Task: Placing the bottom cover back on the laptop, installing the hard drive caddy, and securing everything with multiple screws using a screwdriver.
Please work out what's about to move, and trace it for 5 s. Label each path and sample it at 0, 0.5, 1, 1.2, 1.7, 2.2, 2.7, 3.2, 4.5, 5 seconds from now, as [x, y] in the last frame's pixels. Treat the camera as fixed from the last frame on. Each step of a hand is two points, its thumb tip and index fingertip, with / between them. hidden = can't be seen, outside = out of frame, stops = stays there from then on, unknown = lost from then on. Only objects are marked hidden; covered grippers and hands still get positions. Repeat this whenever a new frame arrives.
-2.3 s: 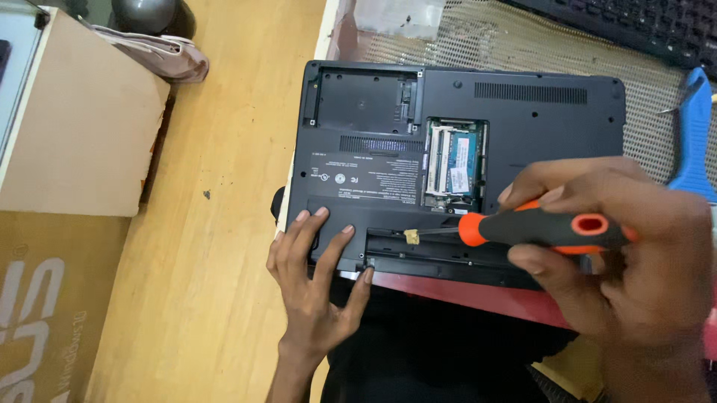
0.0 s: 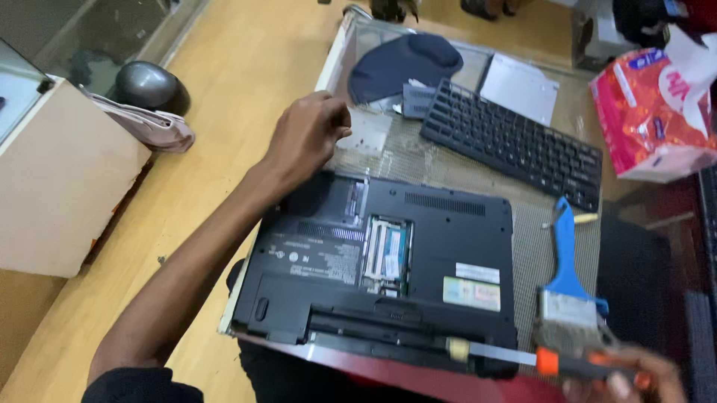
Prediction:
orange and black screwdriver: [553, 363] hidden hidden hidden [545, 384] [540, 385] [582, 401] [554, 377] [523, 353] [518, 353]
clear plastic screw tray: [364, 131] [364, 131] [363, 131] [407, 150] [449, 211] [446, 217] [437, 220] [452, 265] [490, 247] [495, 247]
left hand: [341, 128]/[340, 132] [361, 133]/[363, 135] [339, 148]/[358, 101] [384, 174]/[397, 115] [421, 234]/[435, 189] [420, 208]/[428, 192] [415, 191]/[427, 183] [490, 224]/[507, 212] [444, 226]/[455, 229] [445, 247]/[457, 230]

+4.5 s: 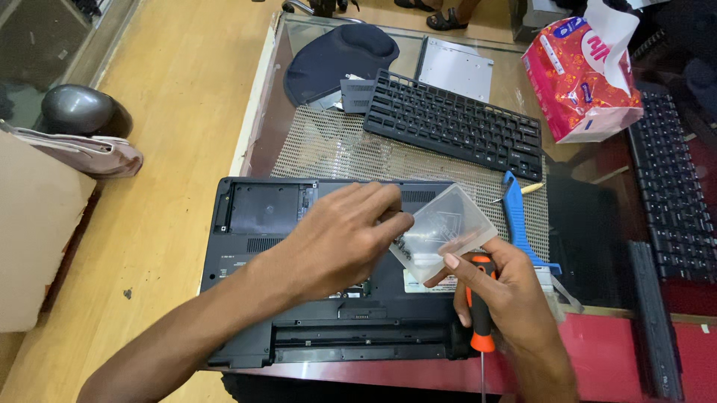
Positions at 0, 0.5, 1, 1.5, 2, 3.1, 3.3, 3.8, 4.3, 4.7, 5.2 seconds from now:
orange and black screwdriver: [482, 334] [477, 335] [472, 335] [470, 347] [496, 360] [469, 321] stops
clear plastic screw tray: [441, 234] [448, 233] [448, 233] [432, 236] [421, 253] [421, 260] stops
left hand: [389, 223]/[399, 224] [397, 242]/[407, 222] [398, 231]/[395, 233] [388, 230]/[395, 224] [370, 256]/[383, 232] [378, 243]/[382, 243] [368, 262]/[382, 238] [398, 236]/[391, 233] [388, 234]/[399, 226] [373, 243]/[387, 236] [375, 240]/[385, 238]
right hand: [447, 257]/[441, 255] [443, 256]/[443, 259] [440, 256]/[435, 261] [428, 268]/[426, 269] [435, 286]/[455, 309] [427, 299]/[448, 309] [426, 300]/[447, 311] [424, 301]/[444, 308] [430, 298]/[446, 307] stops

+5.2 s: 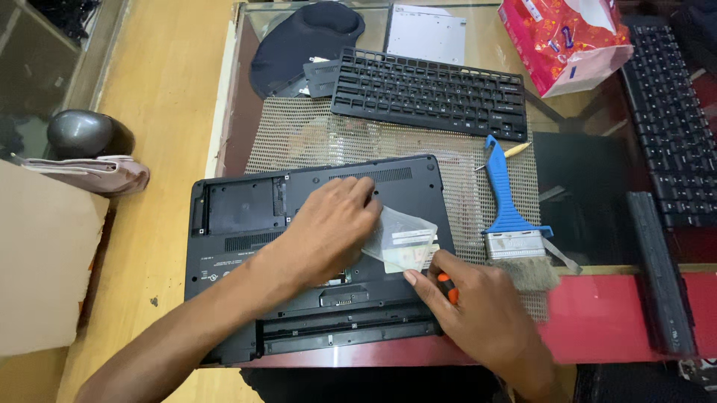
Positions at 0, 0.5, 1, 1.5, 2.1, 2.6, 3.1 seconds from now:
orange and black screwdriver: [453, 296] [452, 295] [452, 295] [463, 299] [560, 327] [601, 264] [575, 271]
clear plastic screw tray: [397, 240] [397, 238] [400, 242] [405, 246] [381, 263] stops
tiny screw: hidden hidden hidden hidden [398, 230] [403, 240] [402, 258]
left hand: [352, 224]/[361, 221] [359, 232]/[376, 214] [373, 222]/[380, 221] [382, 231]/[391, 226] [397, 226]/[400, 221] [398, 252]/[396, 233] [398, 267]/[397, 247]
right hand: [413, 279]/[433, 285] [412, 278]/[430, 282] [411, 277]/[432, 285] [420, 281]/[439, 292] [644, 238]/[597, 264] outside [708, 263]/outside

